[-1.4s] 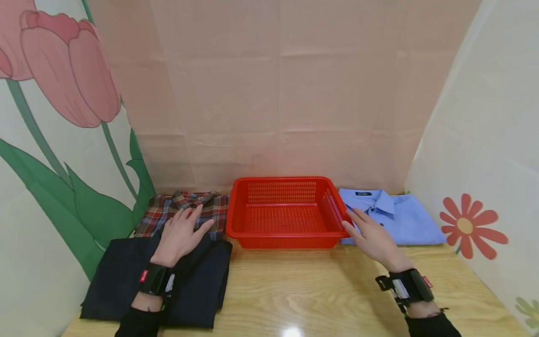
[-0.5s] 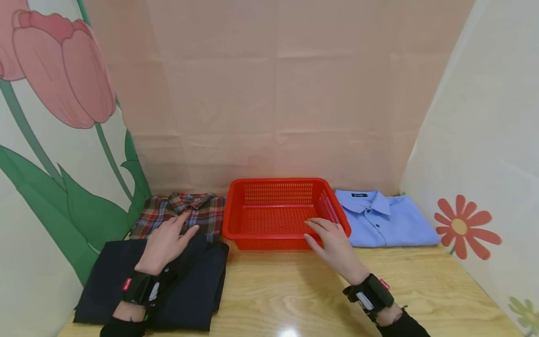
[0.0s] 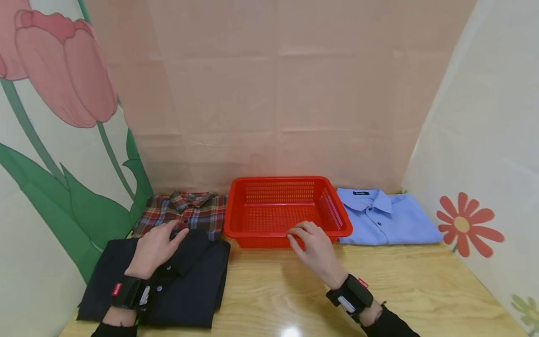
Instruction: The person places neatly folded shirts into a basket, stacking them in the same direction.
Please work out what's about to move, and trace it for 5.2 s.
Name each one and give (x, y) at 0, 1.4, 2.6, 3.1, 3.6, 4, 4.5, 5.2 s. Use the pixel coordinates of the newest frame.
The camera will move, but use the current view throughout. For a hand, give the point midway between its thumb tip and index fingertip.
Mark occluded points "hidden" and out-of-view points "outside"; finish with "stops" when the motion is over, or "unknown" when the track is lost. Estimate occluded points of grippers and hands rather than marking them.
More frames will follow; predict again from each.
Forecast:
folded black shirt: (162, 278) (162, 278) (162, 278) (165, 275) (165, 275) (163, 271) (166, 260) (180, 241)
left hand: (198, 225) (156, 249) (139, 262) unknown
right hand: (301, 237) (241, 286) (227, 276) (219, 274) (209, 277) (209, 277) (210, 255) (233, 224)

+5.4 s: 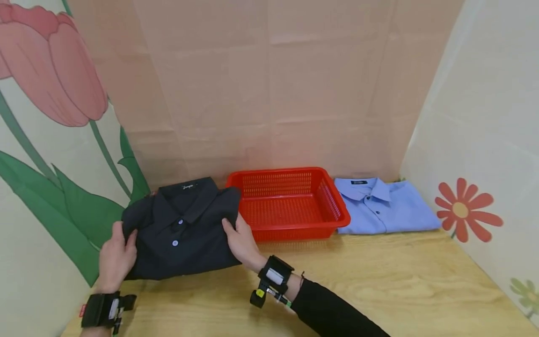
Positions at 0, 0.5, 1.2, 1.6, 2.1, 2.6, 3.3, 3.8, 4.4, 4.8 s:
folded black shirt: (181, 232) (195, 222) (214, 211) (231, 204) (249, 199) (264, 193) (278, 191) (280, 198) stops
left hand: (144, 227) (155, 219) (173, 208) (193, 197) (213, 186) (229, 177) (246, 175) (257, 182) (260, 185) (262, 188)
right hand: (236, 213) (253, 202) (275, 193) (289, 192) (304, 191) (319, 185) (332, 177) (329, 184) (325, 190) (327, 193)

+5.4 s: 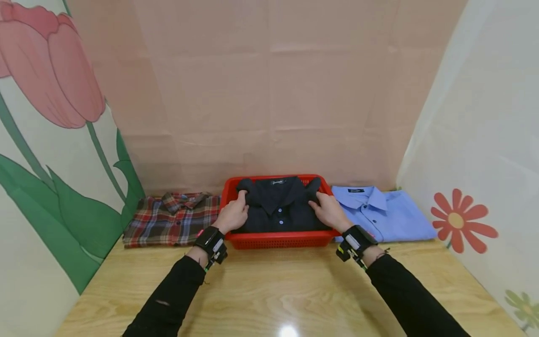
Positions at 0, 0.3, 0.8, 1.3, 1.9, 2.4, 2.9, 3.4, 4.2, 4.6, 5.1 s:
left hand: (262, 199) (263, 201) (264, 203) (267, 218) (264, 227) (265, 229) (269, 220) (266, 216) (246, 221) (241, 217) (228, 213)
right hand: (326, 203) (325, 197) (328, 195) (320, 210) (322, 223) (318, 225) (317, 220) (316, 212) (316, 208) (310, 208) (293, 213)

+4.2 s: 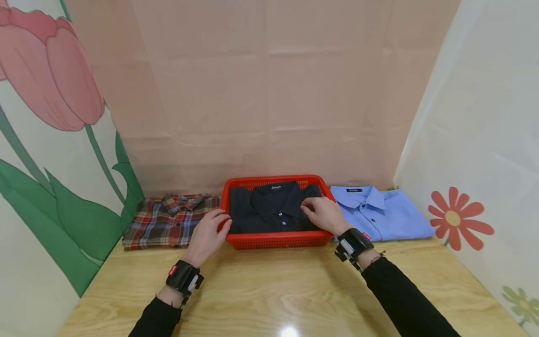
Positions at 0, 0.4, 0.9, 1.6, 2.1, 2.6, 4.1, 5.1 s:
left hand: (246, 221) (240, 217) (227, 214) (200, 219) (188, 221) (181, 227) (175, 233) (157, 238)
right hand: (314, 207) (309, 208) (292, 213) (255, 226) (231, 240) (220, 257) (219, 249) (223, 247)

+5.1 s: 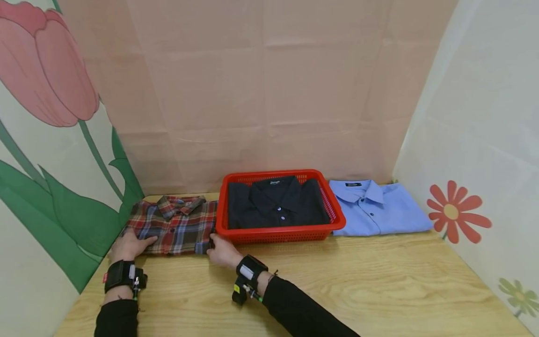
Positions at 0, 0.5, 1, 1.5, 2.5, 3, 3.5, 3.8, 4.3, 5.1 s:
folded plaid shirt: (172, 226) (171, 231) (171, 236) (172, 240) (166, 225) (171, 214) (185, 207) (193, 203) (211, 199) (231, 197)
left hand: (156, 234) (148, 232) (156, 239) (154, 237) (148, 218) (148, 208) (161, 205) (169, 201) (186, 194) (210, 190)
right hand: (223, 243) (219, 245) (224, 238) (215, 246) (202, 237) (205, 218) (228, 205) (239, 201) (258, 198) (282, 190)

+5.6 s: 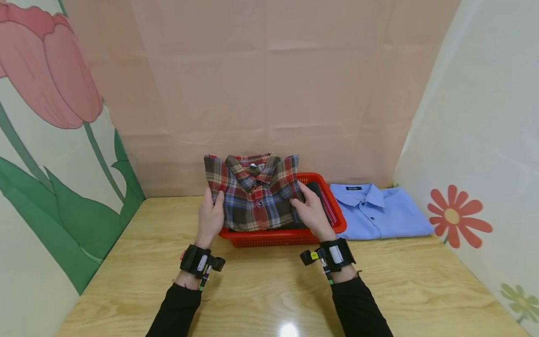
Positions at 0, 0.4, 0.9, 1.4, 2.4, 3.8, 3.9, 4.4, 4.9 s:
folded plaid shirt: (254, 194) (269, 196) (274, 201) (274, 204) stops
left hand: (233, 184) (248, 191) (256, 202) (254, 201) (255, 211) (274, 208) (278, 209) (306, 213) (334, 219)
right hand: (305, 187) (318, 188) (324, 191) (325, 197) (319, 208) (323, 211) (323, 210) (336, 203) (348, 204)

